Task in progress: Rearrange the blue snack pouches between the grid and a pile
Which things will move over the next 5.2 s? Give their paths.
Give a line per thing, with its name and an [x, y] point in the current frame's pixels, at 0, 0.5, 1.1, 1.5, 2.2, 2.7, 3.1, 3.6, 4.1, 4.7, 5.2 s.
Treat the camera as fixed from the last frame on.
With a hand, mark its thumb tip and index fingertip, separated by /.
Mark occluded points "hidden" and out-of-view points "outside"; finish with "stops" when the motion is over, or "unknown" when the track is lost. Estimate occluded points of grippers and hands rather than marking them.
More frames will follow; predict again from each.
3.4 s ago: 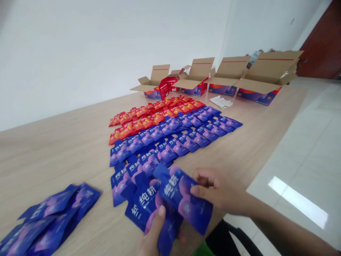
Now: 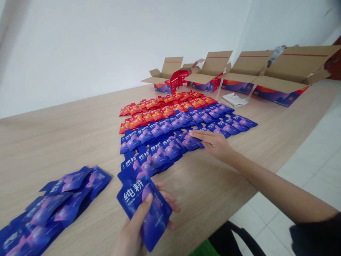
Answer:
blue snack pouch: [195, 139] [187, 142] [185, 143] hidden hidden hidden hidden hidden hidden hidden hidden
blue snack pouch: [147, 208] [146, 205] [153, 205] [182, 168] [198, 135] [193, 140] [192, 140] hidden hidden hidden hidden
blue snack pouch: [69, 182] [69, 182] [69, 182] [69, 182] [69, 182] [69, 182] [69, 182] [69, 182] [72, 185] [73, 174] [223, 125]
left hand: [158, 190]/[162, 185] [163, 194]/[164, 190] [154, 183]/[169, 185] unknown
right hand: [201, 139]/[189, 136] [191, 148]/[181, 142] [189, 159]/[181, 142] [193, 183]/[179, 177] [204, 137]/[193, 134] [199, 148]/[191, 145] [199, 146]/[192, 142] [186, 161]/[179, 167] [79, 193]/[77, 183] [94, 172]/[87, 168] [222, 125]/[215, 122]

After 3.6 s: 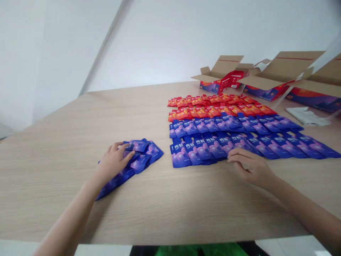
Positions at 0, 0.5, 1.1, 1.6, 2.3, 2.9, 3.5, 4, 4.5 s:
blue snack pouch: [136, 146] [138, 146] [144, 139] [293, 139] [265, 142] [255, 143] hidden hidden hidden
blue snack pouch: [153, 152] [153, 152] [153, 152] [153, 152] [153, 152] [153, 152] [153, 152] [147, 154] [160, 158]
left hand: [133, 152]/[130, 146] [135, 156]/[136, 146] [133, 152]/[127, 138] [218, 155]/[229, 148] [245, 154]/[249, 146] [229, 147]/[233, 138] [141, 162]/[145, 154] [130, 168]/[138, 159] [135, 167]/[128, 141]
right hand: [236, 161]/[228, 163] [143, 153]/[141, 146] [156, 142]/[153, 138] [290, 139]/[280, 134] [260, 149]/[250, 143] [261, 154]/[249, 146] [191, 166]/[182, 167] [150, 164]/[149, 160] [176, 164]/[161, 159]

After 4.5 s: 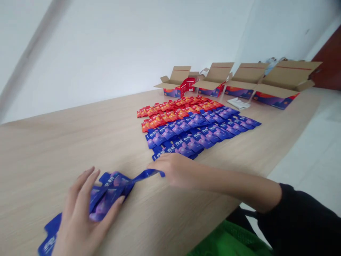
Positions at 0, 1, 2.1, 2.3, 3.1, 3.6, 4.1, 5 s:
blue snack pouch: [147, 174] [251, 120] [228, 128] hidden hidden hidden hidden hidden
blue snack pouch: hidden hidden hidden [131, 172] [69, 215] [94, 205] [193, 158] [248, 120]
left hand: [118, 197]/[102, 170] [218, 137]/[219, 130] [223, 138]/[222, 131] [196, 139]/[195, 132] [86, 226]/[86, 210] [84, 229]/[77, 210] [161, 183]/[160, 168] [229, 133]/[226, 126]
right hand: [165, 173]/[148, 175] [259, 122]/[252, 119] [231, 137]/[225, 132] [234, 136]/[229, 130] [91, 219]/[83, 203] [108, 192]/[99, 191] [195, 157]/[182, 160] [249, 125]/[239, 123]

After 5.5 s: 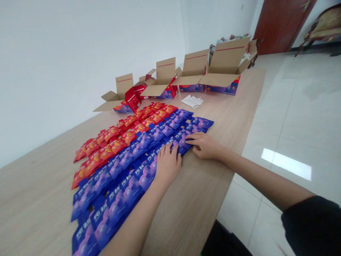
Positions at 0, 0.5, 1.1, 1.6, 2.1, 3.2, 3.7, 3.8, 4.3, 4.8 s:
left hand: [178, 154]/[178, 146] [55, 250]/[62, 225] outside outside outside outside outside outside outside outside
right hand: [193, 148]/[184, 144] [192, 147]/[183, 145] outside outside outside outside outside outside outside [110, 252]/[96, 238]

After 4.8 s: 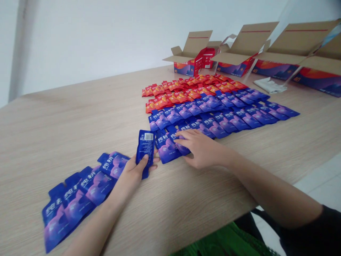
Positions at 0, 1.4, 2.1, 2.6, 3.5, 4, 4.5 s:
blue snack pouch: [145, 151] [147, 152] [176, 133] [177, 134] [175, 132] [186, 131] [188, 132]
left hand: [153, 154]/[155, 152] [154, 155]/[155, 152] [179, 139]/[176, 133] [179, 137]/[175, 133] [180, 135]/[174, 132] [189, 135]/[183, 132] [187, 136]/[185, 133]
right hand: [186, 156]/[175, 144] [183, 158]/[176, 151] [199, 145]/[189, 138] [201, 144]/[189, 140] [202, 144]/[190, 139] [203, 142]/[197, 145] [208, 131]/[200, 132]

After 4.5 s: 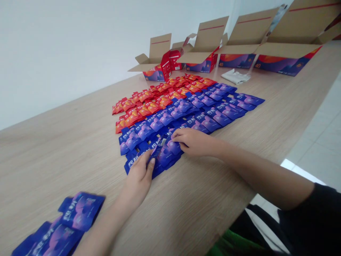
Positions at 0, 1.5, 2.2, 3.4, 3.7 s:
blue snack pouch: [157, 151] [169, 143] stops
left hand: [154, 157]/[156, 150] [166, 148]/[168, 142] [167, 149]/[169, 142] stops
right hand: [180, 143]/[173, 145] [187, 135]/[183, 136] [181, 136]/[176, 131] [183, 138]/[177, 135] [182, 139]/[177, 137]

